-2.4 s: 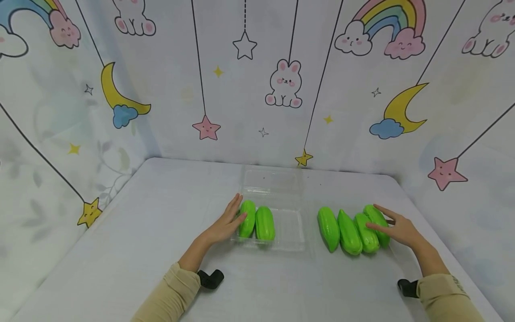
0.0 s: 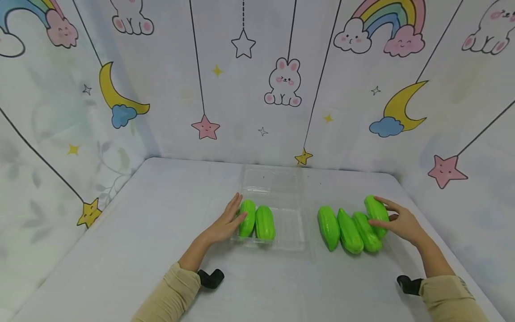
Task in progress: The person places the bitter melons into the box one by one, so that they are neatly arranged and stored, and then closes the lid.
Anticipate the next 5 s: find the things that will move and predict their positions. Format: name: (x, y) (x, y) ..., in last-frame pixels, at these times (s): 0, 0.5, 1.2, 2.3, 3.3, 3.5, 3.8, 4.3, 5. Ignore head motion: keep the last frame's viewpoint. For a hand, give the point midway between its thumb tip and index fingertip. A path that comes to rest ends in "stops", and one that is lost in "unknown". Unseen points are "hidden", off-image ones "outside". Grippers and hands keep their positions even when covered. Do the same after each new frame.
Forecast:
green bitter melon: (377, 216) (368, 213) (357, 211) (337, 209) (319, 207) (314, 207) (308, 209) (294, 211) (283, 216)
right hand: (377, 210) (368, 208) (356, 208) (337, 208) (317, 206) (312, 206) (305, 207) (292, 210) (280, 215)

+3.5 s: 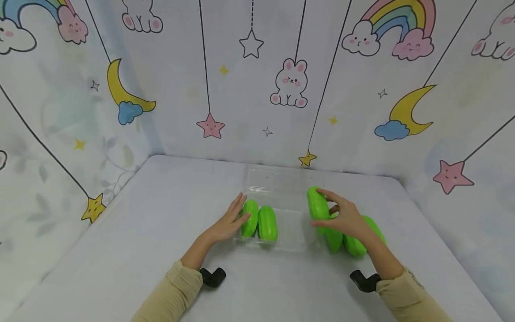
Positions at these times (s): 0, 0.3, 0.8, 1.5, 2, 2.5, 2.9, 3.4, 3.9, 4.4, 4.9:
green bitter melon: (319, 208) (312, 210) (299, 213) (287, 217) (284, 220) stops
right hand: (317, 208) (309, 208) (296, 211) (284, 215) (280, 220) (278, 223) (278, 223) (279, 221) (285, 214) (298, 212) (312, 211)

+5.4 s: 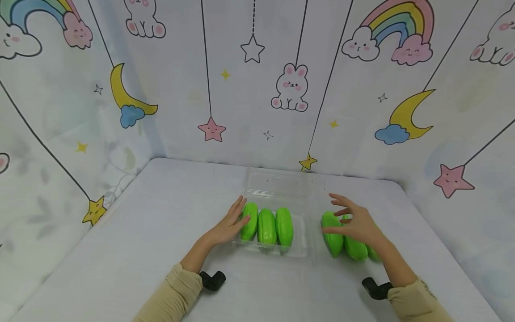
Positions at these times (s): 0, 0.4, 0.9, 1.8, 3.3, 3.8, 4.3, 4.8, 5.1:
green bitter melon: (373, 253) (373, 253) (373, 253) (373, 253) (373, 239) (374, 238) (377, 233) (372, 226) (361, 223)
right hand: (328, 213) (341, 213) (357, 215) (376, 221) (374, 236) (376, 236) (378, 232) (371, 226) (361, 222)

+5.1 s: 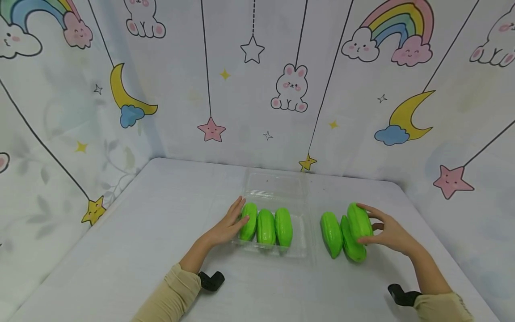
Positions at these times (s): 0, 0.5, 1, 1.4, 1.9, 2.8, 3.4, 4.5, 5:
green bitter melon: (360, 224) (343, 222) (327, 222) (318, 222) (309, 222) (301, 226) stops
right hand: (360, 223) (342, 221) (327, 222) (317, 222) (307, 222) (296, 229) (298, 228) (317, 220) (329, 221)

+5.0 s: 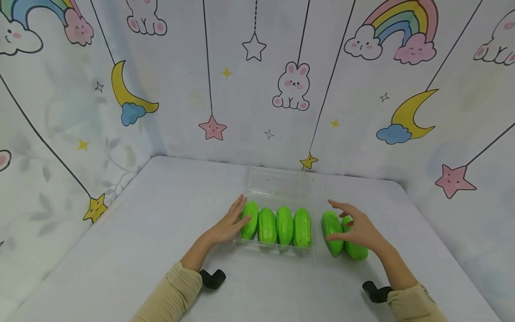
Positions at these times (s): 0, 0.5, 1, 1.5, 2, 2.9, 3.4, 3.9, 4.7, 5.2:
green bitter melon with pointed tip: (356, 246) (356, 246) (356, 246) (356, 246) (354, 237) (351, 225) (339, 220) (322, 218) (288, 218) (270, 217)
right hand: (330, 220) (342, 223) (349, 227) (351, 233) (351, 237) (349, 225) (336, 218) (318, 218) (284, 215) (265, 214)

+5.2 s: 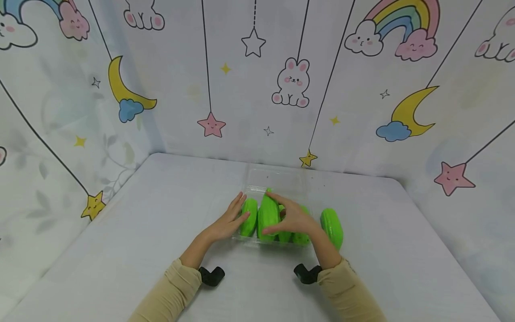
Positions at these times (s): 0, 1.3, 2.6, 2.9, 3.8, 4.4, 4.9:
green bitter melon with pointed tip: (270, 215) (258, 216) stops
right hand: (264, 212) (250, 212) (307, 207) (321, 210) (333, 219) (332, 225) (333, 220)

